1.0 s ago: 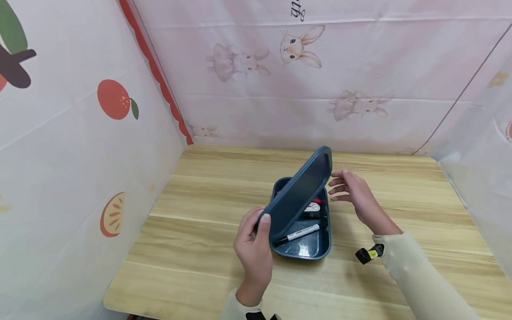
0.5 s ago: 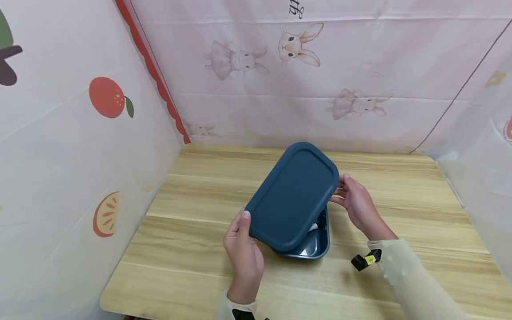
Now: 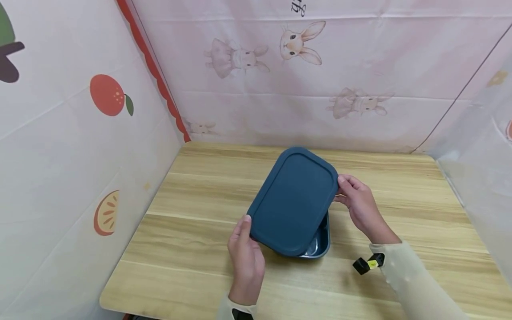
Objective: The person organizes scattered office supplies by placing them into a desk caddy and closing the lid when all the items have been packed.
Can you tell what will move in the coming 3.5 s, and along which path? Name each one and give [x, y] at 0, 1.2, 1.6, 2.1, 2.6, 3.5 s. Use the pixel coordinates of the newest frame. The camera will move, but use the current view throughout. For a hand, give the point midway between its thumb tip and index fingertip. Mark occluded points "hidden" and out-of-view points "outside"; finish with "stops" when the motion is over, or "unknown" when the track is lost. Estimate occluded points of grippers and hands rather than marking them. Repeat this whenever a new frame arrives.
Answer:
dark blue plastic lid: [293, 202] [300, 210] [299, 213] stops
left hand: [246, 213] [267, 236] [266, 237] [268, 240] [269, 239] [280, 183]
right hand: [331, 178] [317, 170] [315, 176] [314, 179] [314, 181] [302, 204]

